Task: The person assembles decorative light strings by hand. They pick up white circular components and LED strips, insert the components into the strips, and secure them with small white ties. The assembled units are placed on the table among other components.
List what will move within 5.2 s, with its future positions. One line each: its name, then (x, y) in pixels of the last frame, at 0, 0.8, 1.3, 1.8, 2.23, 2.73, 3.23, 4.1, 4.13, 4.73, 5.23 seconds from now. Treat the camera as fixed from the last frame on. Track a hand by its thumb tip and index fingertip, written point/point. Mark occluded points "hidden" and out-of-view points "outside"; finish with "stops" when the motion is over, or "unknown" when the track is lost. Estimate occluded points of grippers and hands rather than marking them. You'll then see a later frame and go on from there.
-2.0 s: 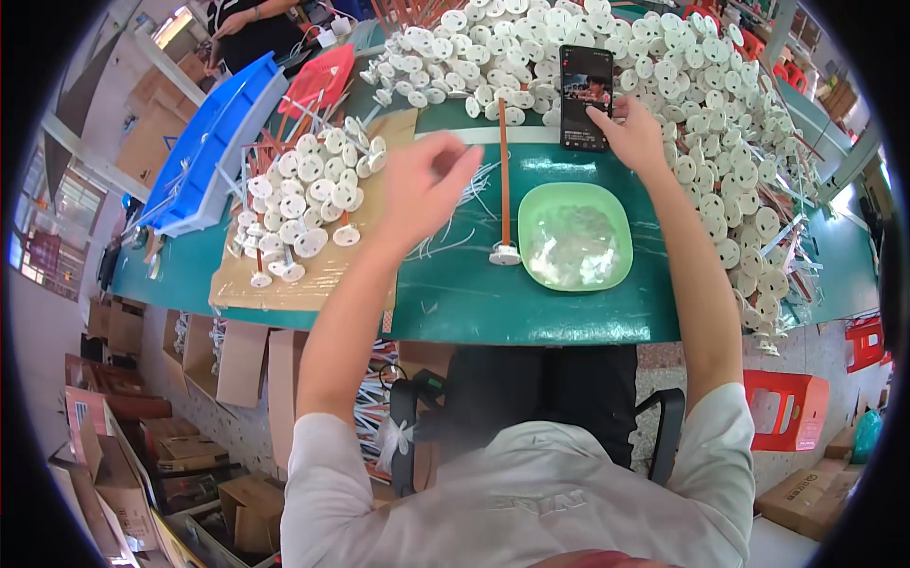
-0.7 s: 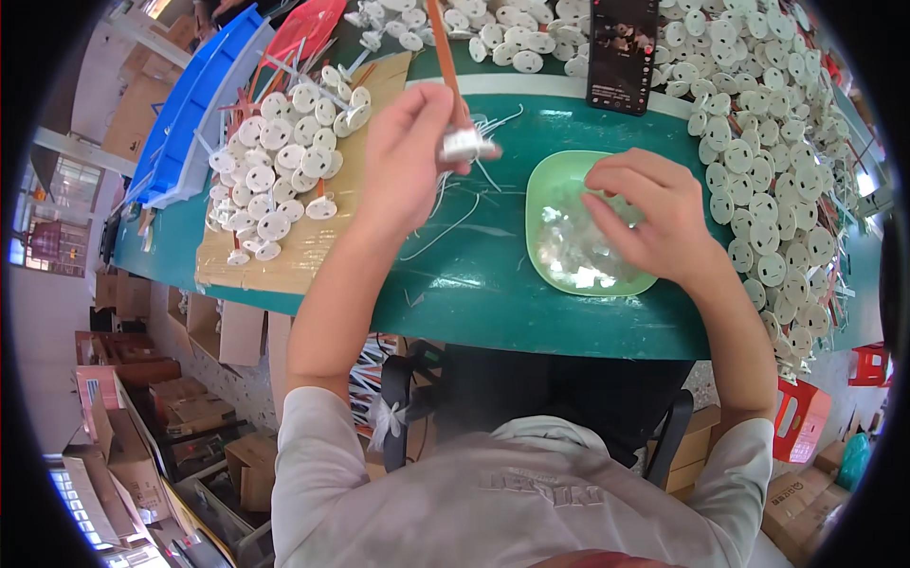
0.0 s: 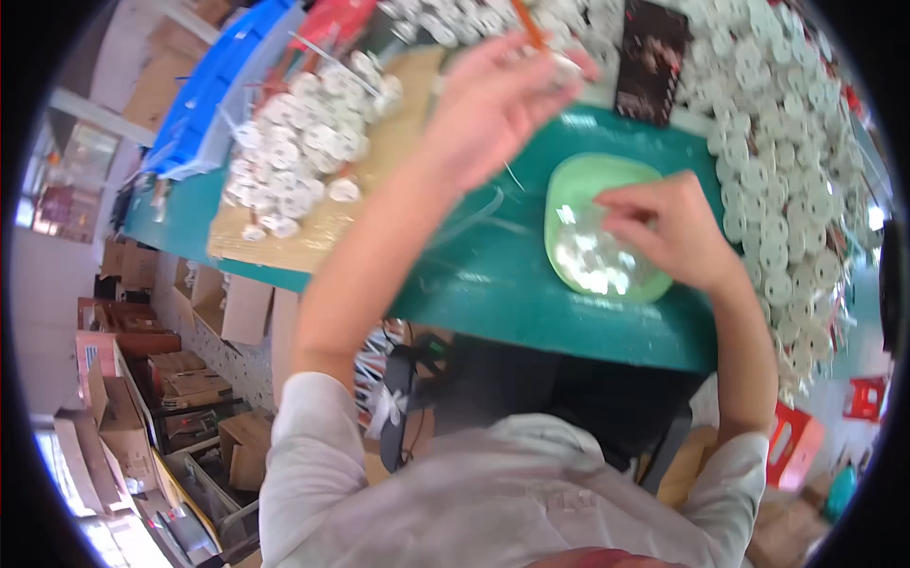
LED strip with copper back and white round base: (532, 28) (497, 50) (539, 80) (538, 78) (515, 75) (507, 115) (526, 121) (531, 111) (529, 111) (523, 117) (525, 100)
left hand: (548, 57)/(571, 40) (600, 126)/(589, 90) (555, 93)/(597, 76) (559, 97)/(599, 81) (602, 143)/(608, 94) (610, 174)/(617, 113) (609, 198)/(621, 133) (618, 190)/(626, 131) (620, 189)/(625, 129) (619, 198)/(622, 146) (605, 220)/(612, 162)
right hand: (620, 224)/(610, 209) (615, 212)/(619, 204) (612, 198)/(608, 185) (618, 189)/(614, 169) (622, 186)/(626, 178) (638, 188)/(649, 176) (642, 191)/(658, 181) (655, 183)/(667, 177) (656, 183)/(667, 176) (656, 182)/(669, 174) (641, 204)/(644, 193)

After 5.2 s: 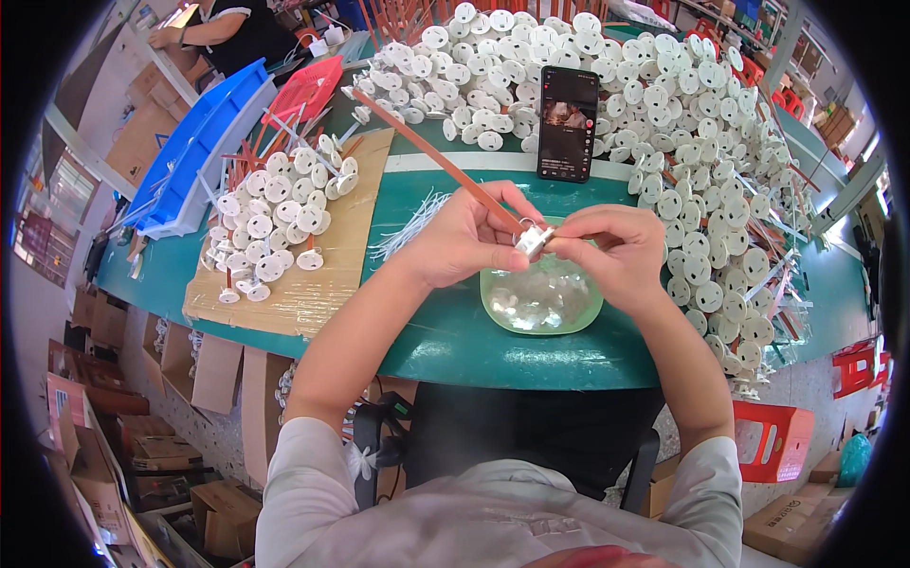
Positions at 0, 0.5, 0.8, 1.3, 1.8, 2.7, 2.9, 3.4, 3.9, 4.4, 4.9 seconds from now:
LED strip with copper back and white round base: (458, 175) (444, 168) (441, 170) (485, 174) (497, 185) (221, 165) hidden hidden hidden hidden hidden
left hand: (523, 266)/(528, 217) (528, 244)/(534, 173) (528, 239)/(535, 192) (516, 244)/(523, 164) (519, 253)/(536, 165) (235, 158)/(215, 162) (259, 144)/(238, 136) (498, 209)/(495, 205) (506, 228)/(497, 227) (519, 240)/(503, 243) (517, 241)/(504, 241)
right hand: (553, 247)/(555, 238) (549, 231)/(564, 204) (540, 239)/(547, 216) (540, 236)/(555, 221) (537, 253)/(553, 224) (566, 196)/(579, 207) (564, 196)/(574, 206) (705, 221)/(720, 212) (774, 356)/(796, 349) (785, 363)/(781, 343) (788, 379)/(792, 361)

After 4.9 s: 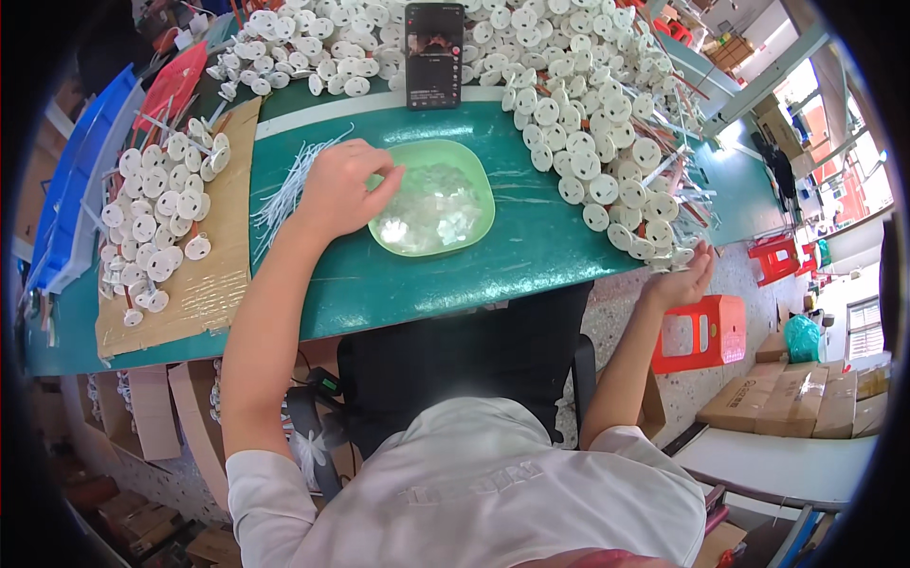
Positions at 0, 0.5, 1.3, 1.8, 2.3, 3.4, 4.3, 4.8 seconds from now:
LED strip with copper back and white round base: hidden hidden hidden hidden hidden (392, 98) (371, 99) (292, 139)
left hand: (397, 172)/(384, 174) (395, 160)/(385, 160) (366, 144)/(354, 151) (376, 154)/(364, 160) (374, 154)/(362, 159) (404, 158)/(421, 134) (396, 167)/(410, 130) (392, 152)/(364, 109)
right hand: (708, 261)/(707, 245) (668, 201)/(660, 186) (691, 146)/(693, 142) (649, 127)/(649, 121) (605, 77)/(592, 64) (422, 164)/(422, 143) (434, 159)/(427, 147) (424, 220)/(412, 210)

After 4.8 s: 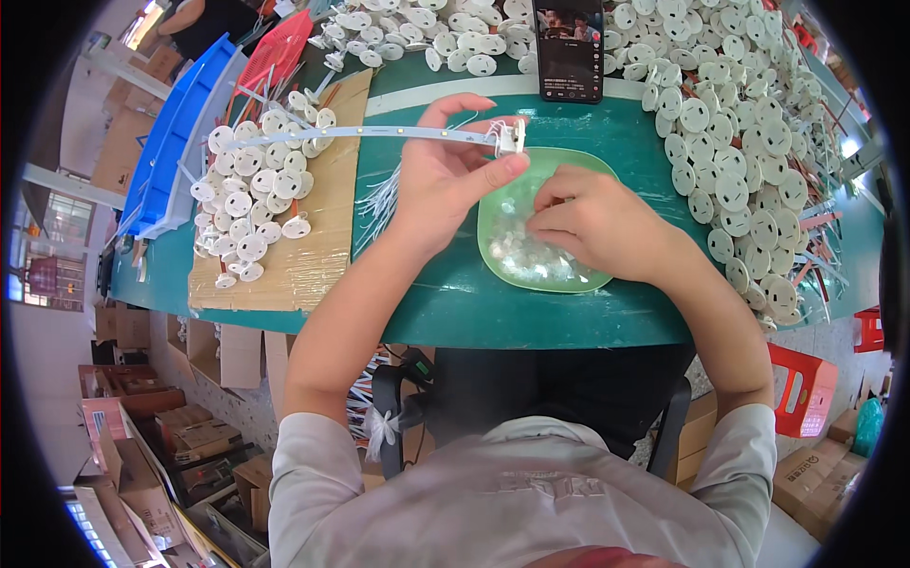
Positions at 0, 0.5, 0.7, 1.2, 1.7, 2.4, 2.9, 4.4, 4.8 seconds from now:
LED strip with copper back and white round base: (398, 132) (395, 130) (397, 128) (391, 130) (399, 137) (398, 142) (397, 151) (415, 134) (401, 132)
left hand: (518, 160)/(486, 101) (525, 169)/(498, 111) (525, 169)/(498, 111) (520, 166)/(491, 110) (533, 183)/(505, 115) (530, 188)/(500, 118) (528, 203)/(511, 130) (519, 190)/(511, 149) (526, 206)/(509, 162)
right hand: (548, 238)/(536, 224) (546, 205)/(531, 205) (554, 183)/(533, 184) (563, 160)/(536, 157) (562, 167)/(557, 159) (551, 185)/(545, 172) (551, 196)/(543, 184) (544, 196)/(557, 175) (547, 195)/(558, 173)

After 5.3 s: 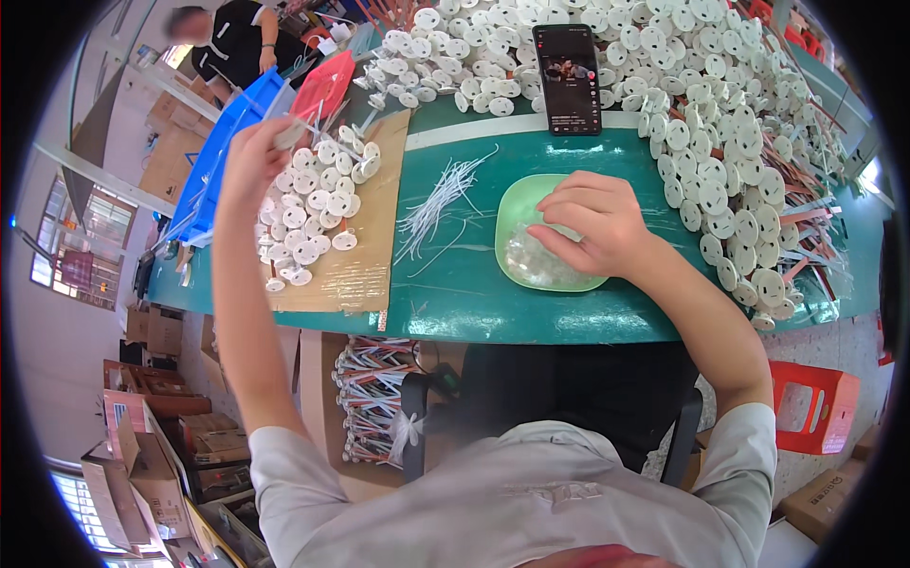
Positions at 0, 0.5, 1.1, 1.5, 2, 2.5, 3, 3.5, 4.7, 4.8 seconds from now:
LED strip with copper back and white round base: hidden hidden (737, 118) (723, 132) (537, 82) (483, 116) (505, 111) (497, 125) (464, 131) (462, 128)
left hand: (284, 115)/(298, 127) (280, 108)/(261, 106) (470, 141)/(480, 145) (506, 164)/(497, 151) (486, 165)/(522, 162) (519, 195)/(532, 164) (525, 193)/(543, 153) (528, 209)/(533, 167) (515, 213)/(524, 150) (521, 214)/(529, 152)
right hand: (536, 225)/(554, 219) (657, 213)/(679, 218) (719, 127)/(735, 115) (608, 131)/(609, 125) (525, 210)/(507, 186) (544, 196)/(546, 172) (539, 201)/(541, 171) (544, 200)/(542, 177) (547, 203)/(529, 185) (549, 199)/(531, 180)

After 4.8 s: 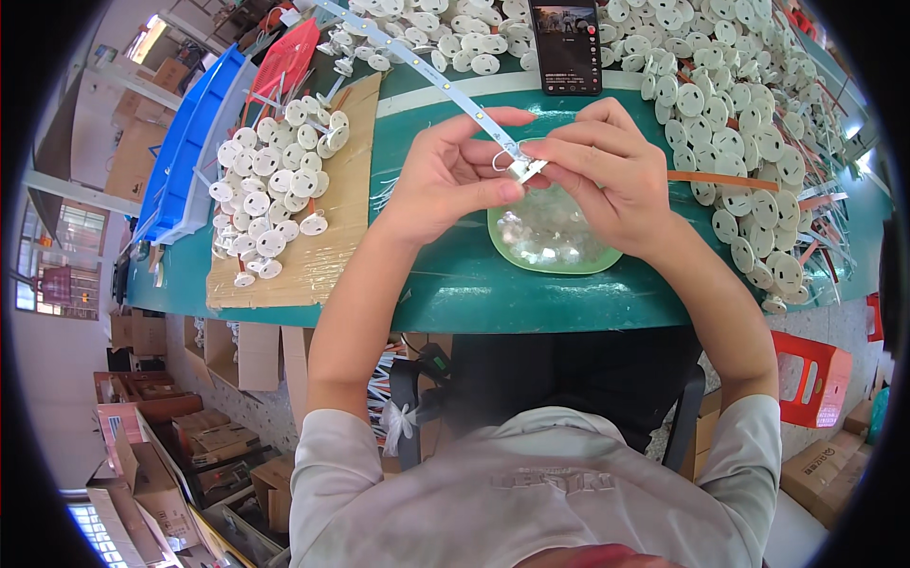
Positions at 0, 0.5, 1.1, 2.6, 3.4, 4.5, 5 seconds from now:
LED strip with copper back and white round base: (445, 87) (475, 76) (439, 68) (410, 151) (403, 143) (422, 134) (421, 132)
left hand: (520, 189)/(525, 115) (523, 169)/(520, 102) (510, 150)/(497, 95) (522, 179)/(513, 110) (514, 181)/(506, 119) (514, 160)/(517, 124) (502, 142)/(516, 126)
right hand: (551, 171)/(532, 148) (552, 162)/(543, 133) (559, 245)/(549, 234) (552, 165)/(544, 154) (542, 179)/(532, 167) (544, 156)/(547, 146) (544, 151)/(541, 137)

